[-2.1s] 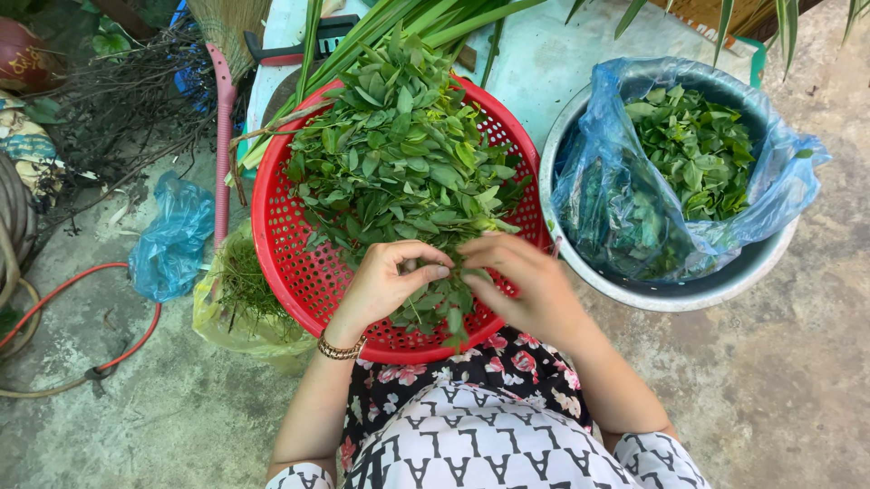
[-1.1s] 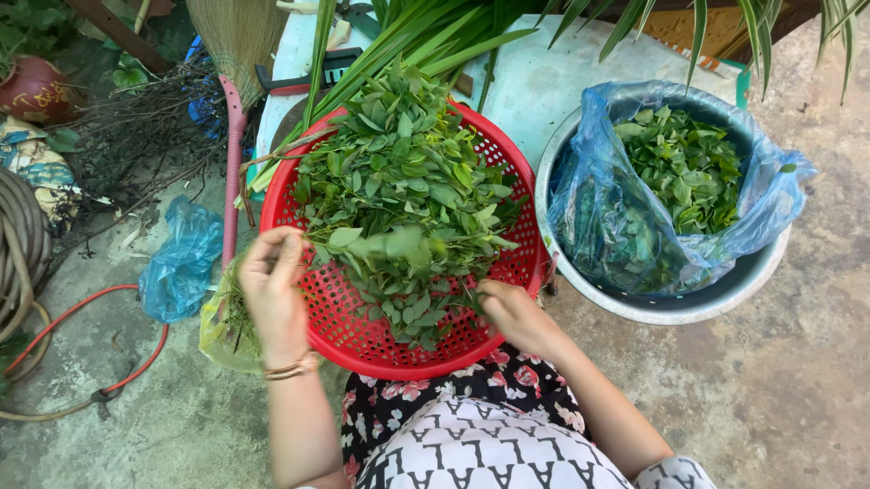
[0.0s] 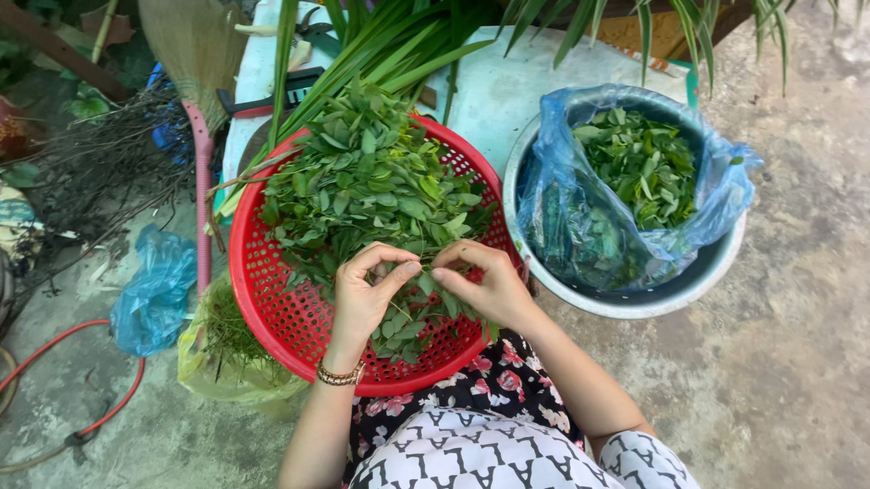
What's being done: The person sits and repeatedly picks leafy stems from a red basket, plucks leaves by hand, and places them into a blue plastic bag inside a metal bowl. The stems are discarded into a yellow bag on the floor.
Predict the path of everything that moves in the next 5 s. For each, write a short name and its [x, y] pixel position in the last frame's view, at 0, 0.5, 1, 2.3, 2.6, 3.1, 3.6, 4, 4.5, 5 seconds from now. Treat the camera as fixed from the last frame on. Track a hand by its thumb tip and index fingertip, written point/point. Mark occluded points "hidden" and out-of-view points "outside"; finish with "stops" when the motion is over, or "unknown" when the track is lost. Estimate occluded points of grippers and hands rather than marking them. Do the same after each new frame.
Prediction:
leafy green stem: [424, 283] [349, 279] hidden hidden hidden hidden hidden hidden hidden hidden
leafy green stem: hidden hidden hidden hidden hidden [395, 328] [401, 332] [383, 328] [370, 314] [386, 298]
left hand: [417, 266]/[413, 262] [290, 266]/[289, 266] [105, 392]/[119, 388] [315, 271]/[311, 252] [341, 281]/[338, 261] [355, 330]/[360, 319] [378, 319]/[378, 312] [383, 296]/[382, 294] [349, 277]/[351, 275] [363, 275]/[365, 266]
right hand: [436, 278]/[437, 267] [427, 294]/[429, 295] [410, 295]/[411, 310] [646, 130]/[676, 90] [679, 128]/[704, 93] [578, 187]/[569, 194] [408, 309]/[398, 295] [391, 313]/[389, 299] [405, 304]/[413, 318] [400, 262]/[391, 267]

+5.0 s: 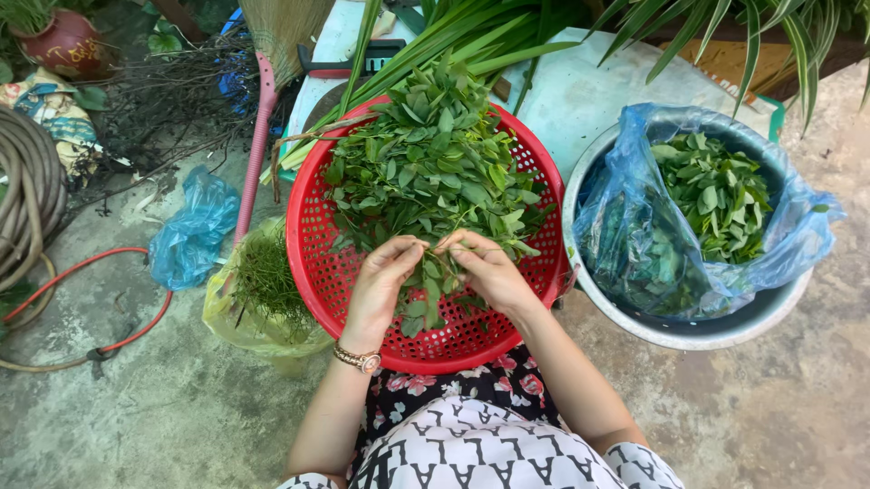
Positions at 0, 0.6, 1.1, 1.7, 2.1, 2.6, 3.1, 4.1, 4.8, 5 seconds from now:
leafy green stem: [430, 278] [417, 260] [431, 244] [513, 237] [516, 234] [515, 246] [508, 255] [525, 274] [520, 274] [514, 270]
blue plastic bag of leaves: [693, 215] [693, 215] [693, 215] [693, 215] [693, 215] [644, 221] [671, 227] [677, 230] [666, 227] [674, 226]
left hand: [416, 250]/[419, 242] [399, 239]/[400, 232] [411, 227]/[415, 220] [489, 222]/[495, 218] [497, 221]/[506, 216] [499, 237]/[507, 233] [483, 247]/[493, 243] [499, 269]/[508, 263] [492, 271]/[501, 264] [486, 267]/[494, 261]
right hand: [455, 247]/[444, 249] [434, 275]/[432, 294] [648, 217]/[628, 233] [553, 248]/[546, 260] [774, 181]/[772, 184] [636, 230]/[627, 190] [730, 168]/[729, 165] [708, 196]/[723, 160] [790, 219]/[793, 204] [799, 231]/[792, 210]

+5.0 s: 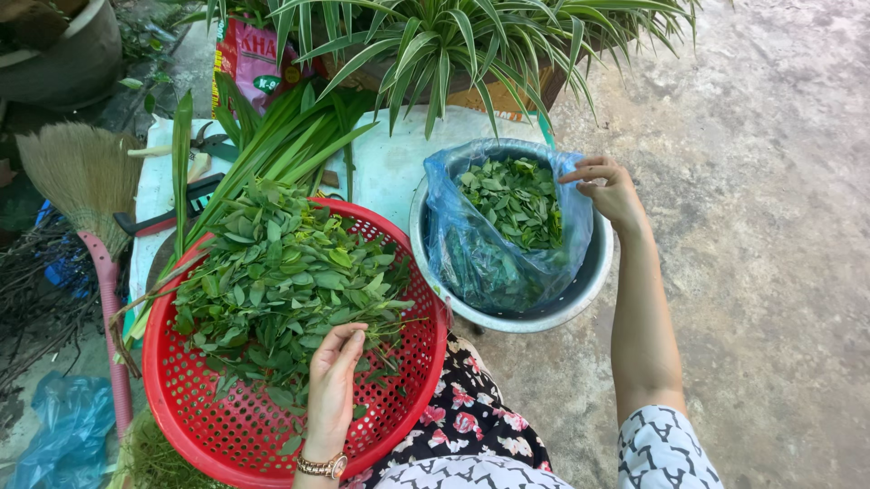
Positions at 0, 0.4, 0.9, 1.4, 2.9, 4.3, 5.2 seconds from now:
leafy green stem: [390, 326] [364, 316] outside hidden hidden hidden hidden
small leafy green sprig: hidden hidden [311, 424] [311, 424] [318, 416] [337, 398] [340, 395]
left hand: [358, 338]/[364, 329] [336, 333]/[339, 324] outside [129, 483]/[116, 486] [301, 417]/[296, 410] [341, 391]/[348, 379] [316, 383]/[320, 380]
right hand: [579, 191]/[565, 179] [533, 198]/[532, 173] [350, 334]/[339, 335] [359, 347]/[349, 347] [357, 398]/[355, 393] [350, 365]/[337, 365] [327, 386]/[328, 399]

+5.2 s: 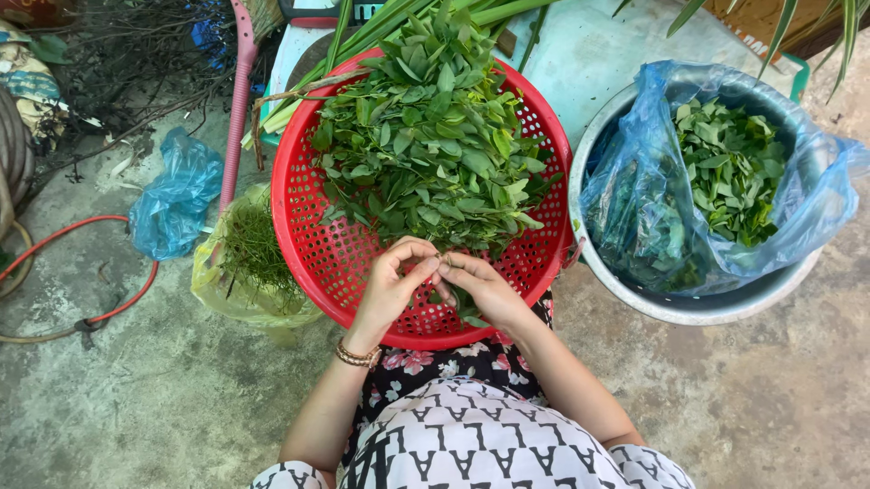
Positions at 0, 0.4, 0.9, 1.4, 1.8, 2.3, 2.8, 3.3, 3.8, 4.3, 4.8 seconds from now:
small leafy green sprig: [455, 285] [427, 261] [443, 234] [441, 243] [351, 232] hidden hidden hidden hidden hidden hidden
leafy green stem: hidden hidden hidden hidden hidden hidden hidden [404, 235] [423, 275] [399, 267] [430, 256]
left hand: [433, 261]/[437, 260] [407, 242]/[408, 239] [402, 207]/[403, 201] [400, 225]/[401, 217] [316, 235]/[314, 229] [235, 252]/[222, 249] [371, 237]/[367, 222] [379, 252]/[381, 250] [377, 257]/[380, 222] [363, 237]/[373, 227] [393, 247]/[388, 236]
right hand: [442, 270]/[436, 281] [456, 274]/[456, 290] [684, 213]/[665, 220] [804, 160]/[795, 163] [761, 149]/[759, 146] [541, 197]/[537, 191] [497, 239]/[493, 233] [453, 265]/[445, 238] [417, 255]/[401, 253] [448, 271]/[461, 291] [477, 228]/[469, 241]

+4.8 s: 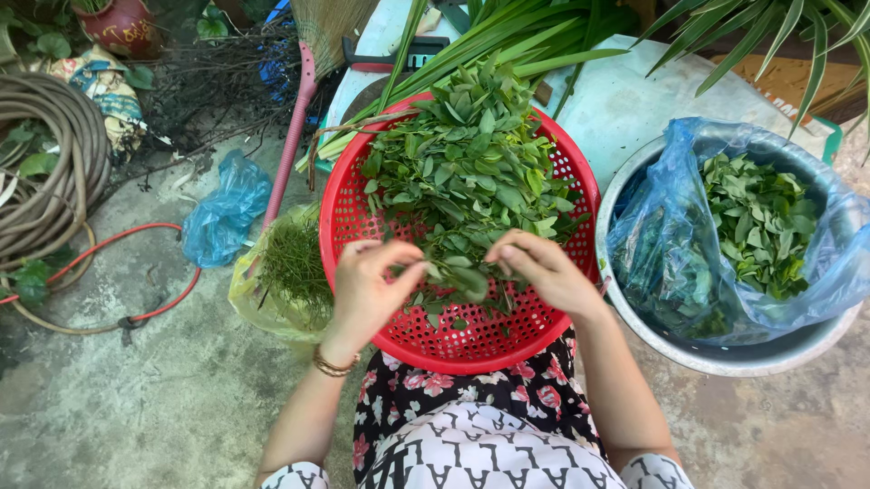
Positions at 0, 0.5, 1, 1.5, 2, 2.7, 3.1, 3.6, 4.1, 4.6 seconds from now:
leafy green stem: [457, 276] [441, 290] [455, 304] [449, 308] [411, 280] hidden hidden hidden hidden hidden
left hand: [423, 264]/[420, 254] [435, 267]/[434, 261] [443, 280]/[446, 267] [432, 281]/[441, 274] [394, 264]/[393, 262] [279, 254]/[261, 245] [363, 231]/[355, 209] [428, 251]/[429, 231] [427, 242]/[425, 230] [471, 275]/[467, 272]
right hand: [502, 254]/[494, 266] [446, 290]/[446, 293] [456, 271]/[456, 287] [446, 282]/[448, 304] [428, 291]/[439, 311] [500, 251]/[500, 271] [838, 217]/[820, 236] [855, 201]/[823, 190] [763, 218]/[798, 166] [493, 282]/[494, 267]

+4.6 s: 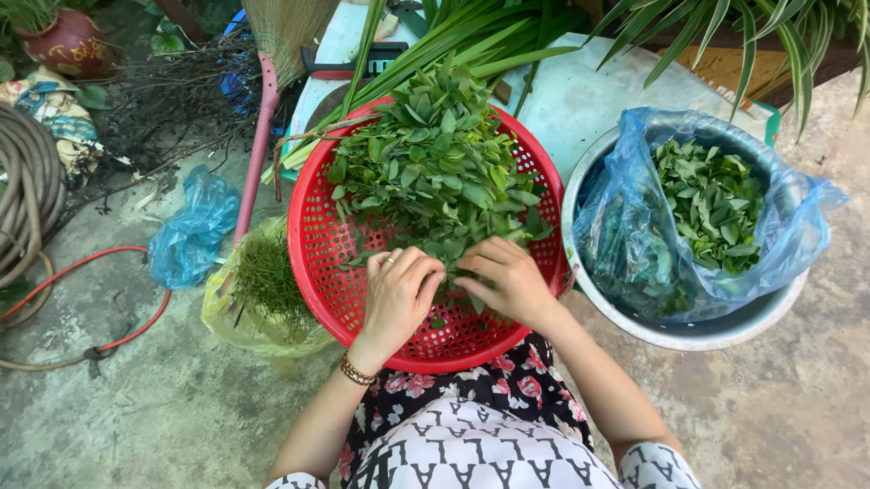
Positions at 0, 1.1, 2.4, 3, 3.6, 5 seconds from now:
large leafy green stem: [459, 272] [499, 262] [450, 293] [443, 269] [376, 237] [355, 235]
left hand: [442, 276]/[438, 273] [442, 270]/[452, 254] [398, 237]/[402, 241] [410, 237]/[409, 233] [321, 216]/[329, 209] [300, 205]/[311, 198]
right hand: [465, 280]/[464, 266] [542, 230]/[540, 229] [503, 277]/[506, 294] [479, 249]/[465, 243] [501, 263]/[501, 271] [479, 269]/[476, 287]

